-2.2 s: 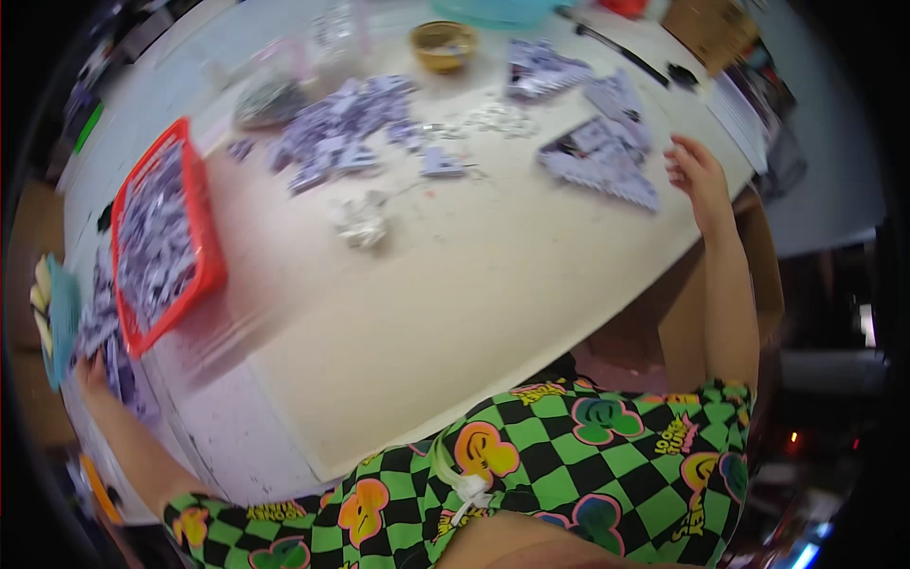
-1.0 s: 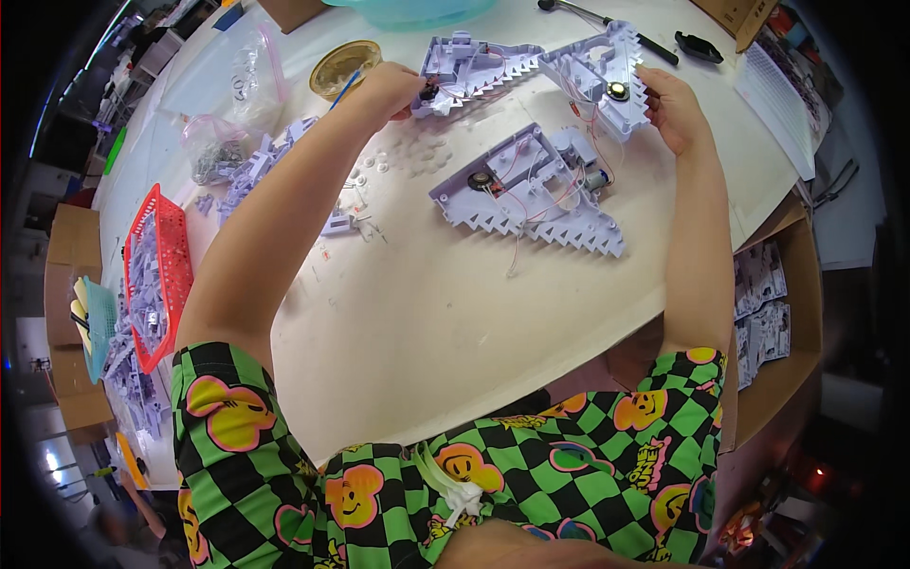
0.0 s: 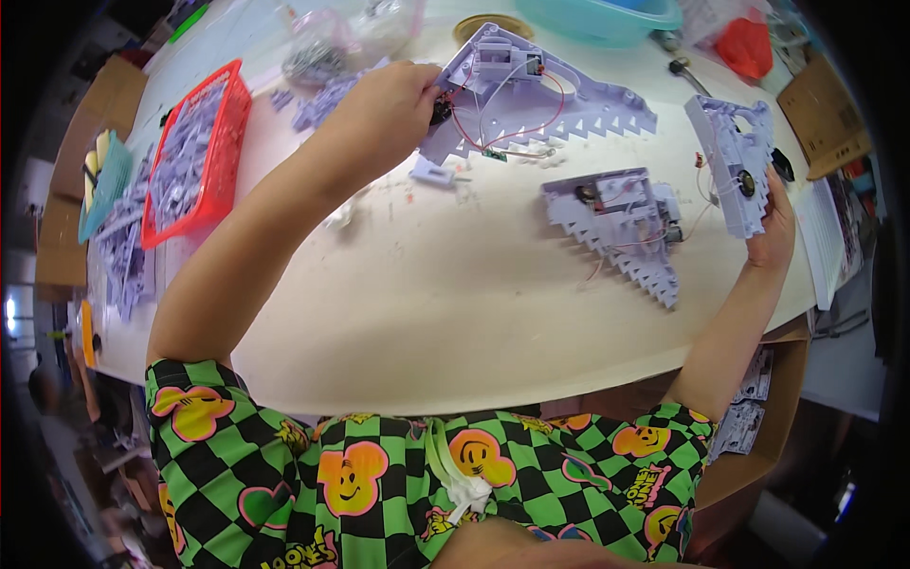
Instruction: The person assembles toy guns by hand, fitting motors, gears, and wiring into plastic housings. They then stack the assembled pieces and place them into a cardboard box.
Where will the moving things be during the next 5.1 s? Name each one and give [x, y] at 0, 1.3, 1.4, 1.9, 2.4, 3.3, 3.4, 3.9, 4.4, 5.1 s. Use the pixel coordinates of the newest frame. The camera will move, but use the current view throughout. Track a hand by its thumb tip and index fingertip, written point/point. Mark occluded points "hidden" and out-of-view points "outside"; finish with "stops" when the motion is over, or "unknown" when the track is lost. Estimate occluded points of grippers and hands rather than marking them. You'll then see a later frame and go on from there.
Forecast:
lavender toothed toy gun housing with wiring: [523, 97] [357, 245] [319, 245] [319, 245] [319, 245] [319, 245] [319, 245] [319, 245] [319, 245] [217, 259]
lavender toothed toy gun housing with wiring: [734, 156] [556, 201] [551, 203] [550, 200] [530, 187] [830, 189] [827, 186] [749, 157] [758, 155] [758, 155]
small silver motor with blue cap: hidden [584, 299] [581, 297] [581, 292] [598, 302] [734, 193] [740, 199] [716, 205] hidden hidden
left hand: [433, 89]/[434, 91] [297, 266]/[296, 228] [352, 275]/[356, 234] [457, 309]/[483, 299] [249, 264]/[247, 238] [253, 244]/[255, 219] [250, 243]/[252, 219] [218, 251]/[219, 225] [294, 333]/[229, 259] [224, 324]/[171, 284]
right hand: [772, 175]/[758, 158] [628, 151]/[603, 148] [617, 143]/[593, 141] [593, 126]/[579, 129] [567, 154]/[555, 165] [852, 184]/[844, 162] [843, 183]/[836, 160] [773, 170]/[765, 165] [777, 162]/[772, 152] [550, 116]/[540, 113]

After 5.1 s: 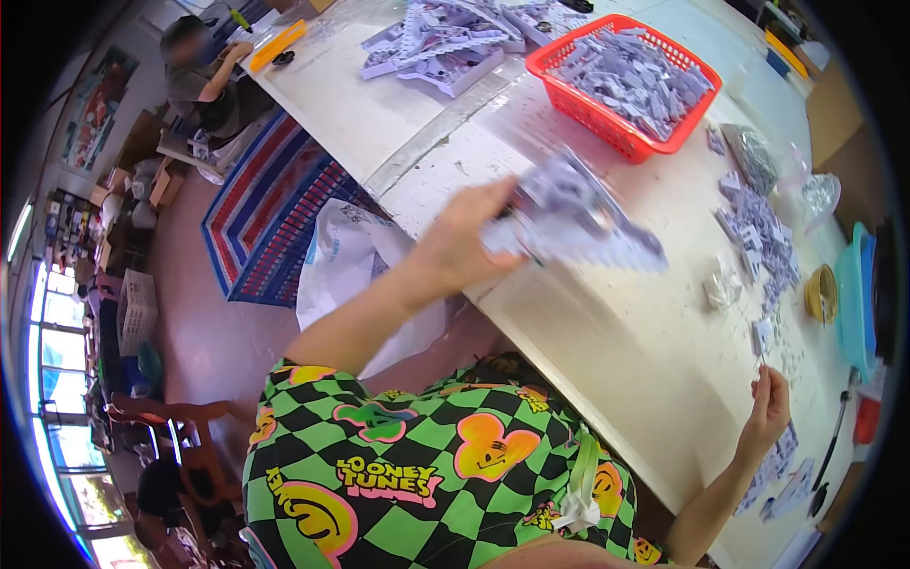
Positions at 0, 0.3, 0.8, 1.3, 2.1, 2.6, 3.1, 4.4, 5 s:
lavender toothed toy gun housing with wiring: [572, 216] [404, 60] [355, 0] [362, 33] [367, 26] [371, 13] hidden hidden hidden
lavender toothed toy gun housing with wiring: [775, 458] [775, 458] [775, 458] [775, 458] [775, 458] [775, 458] [775, 458] [810, 432] [788, 443]
small lavender gearbox half shell: hidden hidden hidden hidden hidden hidden hidden [777, 449] [753, 460]
left hand: [514, 253]/[513, 174] [379, 99]/[340, 66] [364, 24]/[330, 20] [369, 40]/[331, 45] [354, 32]/[350, 44] [380, 32]/[375, 30] [361, 28]/[352, 27] [815, 380]/[824, 359] [796, 398]/[794, 380]
right hand: [767, 379]/[764, 370] [769, 370]/[765, 365] [768, 374]/[764, 371] [765, 373]/[763, 369] [767, 367]/[767, 361] [768, 374]/[771, 366] [802, 449]/[809, 443] [773, 483]/[788, 479] [760, 498]/[779, 485]

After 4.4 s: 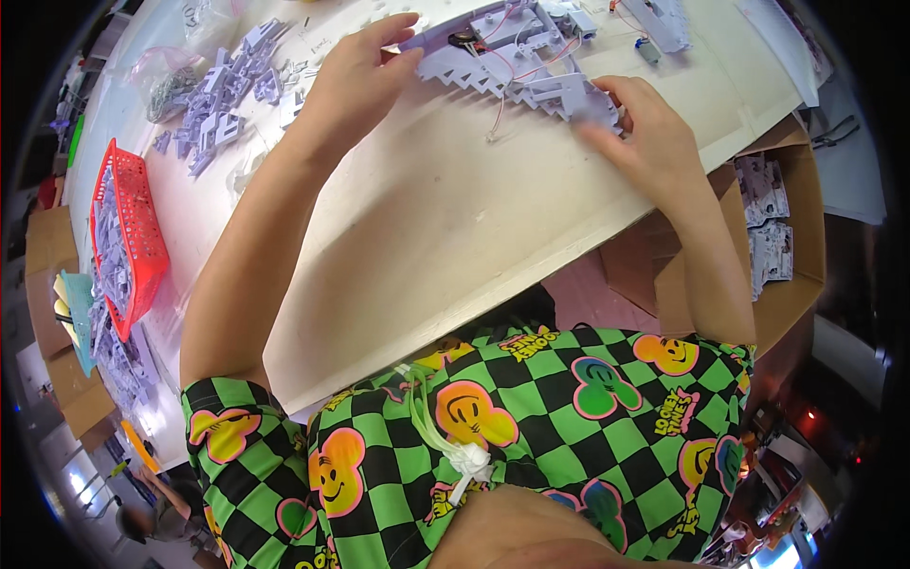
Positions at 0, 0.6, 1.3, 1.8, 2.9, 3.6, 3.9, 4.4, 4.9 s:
lavender toothed toy gun housing with wiring: [505, 60] [500, 114] [516, 146] [516, 146] [481, 172] [323, 174] [159, 318] [131, 368] [175, 342]
lavender gearbox with motor: [573, 18] [573, 18] [550, 34] [494, 93] [474, 122] [286, 164] [235, 214] [180, 285] [150, 337]
small lavender gearbox half shell: [559, 94] [564, 132] [563, 124] [563, 124] [563, 124] [563, 124] [563, 124] [563, 124] [510, 139]
left hand: [421, 53]/[413, 23] [405, 121]/[408, 100] [405, 109]/[414, 83] [476, 118]/[478, 72] [429, 179]/[430, 154] [277, 236]/[288, 224] [157, 363]/[167, 355] [137, 405]/[137, 398] [171, 383]/[168, 367]
right hand: [589, 127]/[604, 90] [604, 155]/[603, 112] [569, 40]/[564, 32] [544, 81]/[516, 81] [517, 127]/[491, 91] [521, 49]/[502, 35] [436, 82]/[421, 66] [472, 65]/[471, 50] [504, 156]/[492, 134]

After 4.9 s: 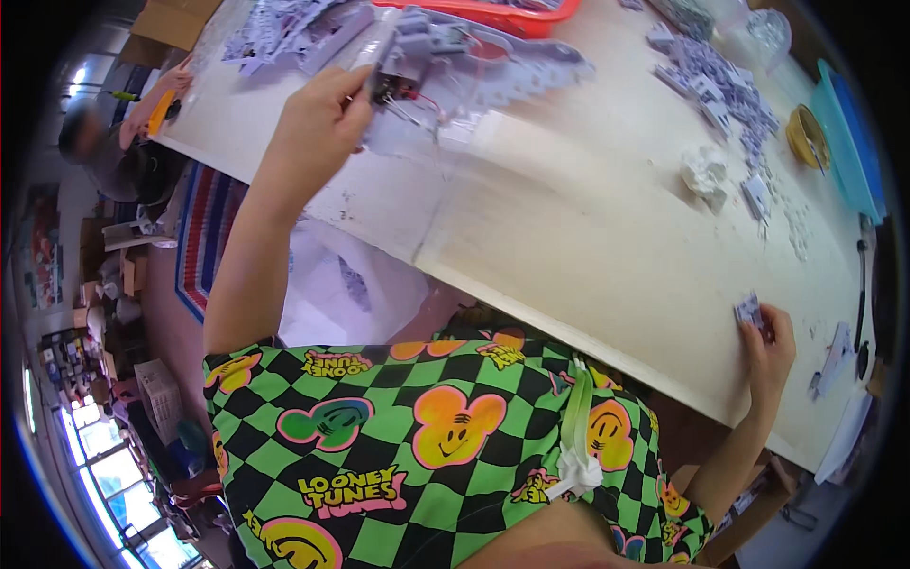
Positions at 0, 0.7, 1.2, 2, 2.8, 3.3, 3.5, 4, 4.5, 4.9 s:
lavender toothed toy gun housing with wiring: [455, 78] [634, 248] [628, 243] [628, 243] [628, 243] [628, 243] [628, 243] [628, 243] [628, 243] [609, 214]
lavender gearbox with motor: [429, 36] [627, 207] [631, 206] [633, 183] [630, 182] [637, 186] [633, 184] [648, 210] [648, 205] [632, 179]
small lavender gearbox half shell: [748, 312] [769, 269] stops
left hand: [369, 93]/[380, 76] [552, 207]/[575, 188] [577, 183]/[599, 140] [605, 200]/[636, 157] [598, 192]/[631, 156] [613, 203]/[648, 158] [610, 201]/[642, 159] [620, 220]/[654, 174] [629, 208]/[666, 157] [552, 215]/[561, 185]
right hand: [751, 327]/[760, 310] [765, 285]/[781, 267] [787, 288]/[795, 272] [796, 294]/[800, 277] [796, 289]/[799, 274] [797, 288]/[800, 273] [796, 289]/[800, 273] [699, 264]/[712, 218] [675, 244]/[687, 206] [674, 225]/[692, 168]

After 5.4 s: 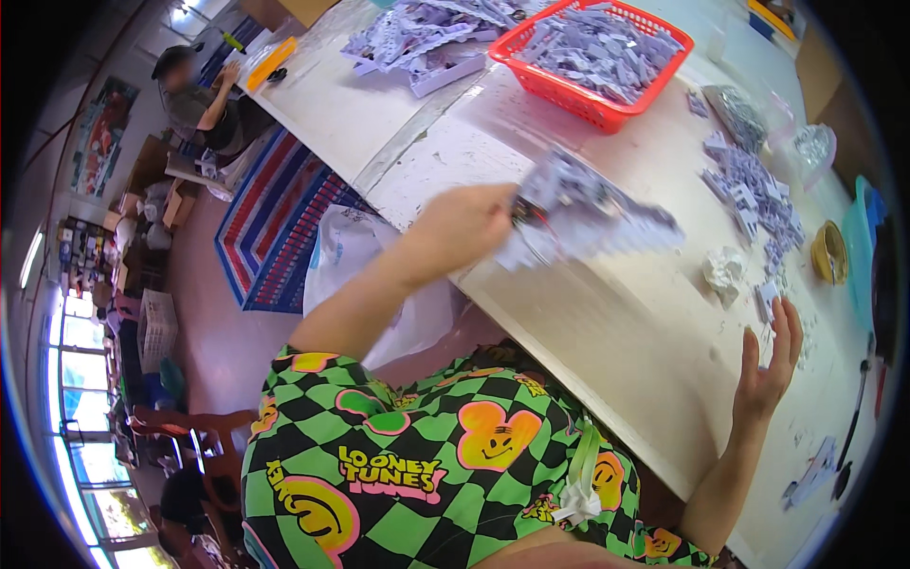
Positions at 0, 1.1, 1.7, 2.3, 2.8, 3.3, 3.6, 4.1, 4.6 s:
lavender toothed toy gun housing with wiring: [815, 469] [815, 469] [815, 469] [815, 469] [815, 469] [845, 452] [846, 422] [846, 422] [833, 430]
lavender toothed toy gun housing with wiring: [580, 213] [345, 32] [354, 22] [379, 24] hidden hidden hidden hidden hidden
small lavender gearbox half shell: [755, 382] [755, 382] [755, 382] [755, 382] [767, 365] [751, 303] stops
small silver motor with blue cap: [790, 486] [790, 486] [790, 486] [790, 486] [790, 486] [790, 486] [805, 451] [797, 438] [785, 440]
left hand: [501, 210]/[510, 206] [321, 51]/[317, 58] [334, 23]/[328, 37] [376, 34]/[362, 44] [390, 29]/[377, 32] outside [747, 224]/[795, 214] [715, 293]/[759, 293] unknown
right hand: [756, 334]/[777, 301] [748, 318]/[758, 294] [744, 311]/[750, 291] [749, 320]/[756, 302] [762, 372]/[777, 352] [827, 480]/[835, 477] [807, 450]/[819, 446] [799, 439]/[809, 438] [817, 454]/[821, 459]

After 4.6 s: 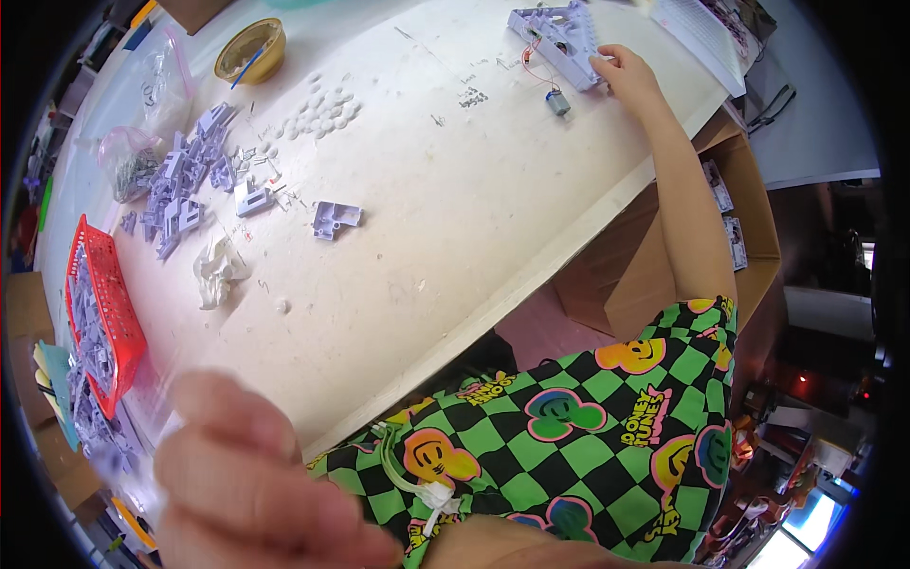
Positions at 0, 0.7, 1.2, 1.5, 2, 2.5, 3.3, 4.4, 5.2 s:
lavender toothed toy gun housing with wiring: [560, 40] [473, 71] [473, 71] [473, 71] [473, 71] [473, 71] [484, 101] [451, 94] [451, 94]
small lavender gearbox half shell: [337, 219] [337, 219] [337, 219] [337, 219] [337, 219] [337, 219] [337, 219] [337, 219] [363, 227]
small silver motor with blue cap: [557, 102] [536, 124] [467, 149] [426, 158] [414, 173] [420, 151] [399, 177] [396, 144] [425, 168]
left hand: [371, 566]/outside [305, 233]/[298, 170] [399, 200]/[390, 157] [412, 160]/[432, 152] [395, 175]/[394, 140] [410, 174]/[405, 126] [380, 195]/[382, 155] [382, 168]/[376, 132] [360, 249]/[373, 191]
right hand: [588, 60]/[599, 51] [533, 137]/[531, 109] [467, 167]/[462, 137] [445, 181]/[438, 152] [423, 177]/[400, 153] [425, 136]/[415, 137] [518, 123]/[505, 105] [440, 136]/[433, 116] [429, 187]/[417, 168]

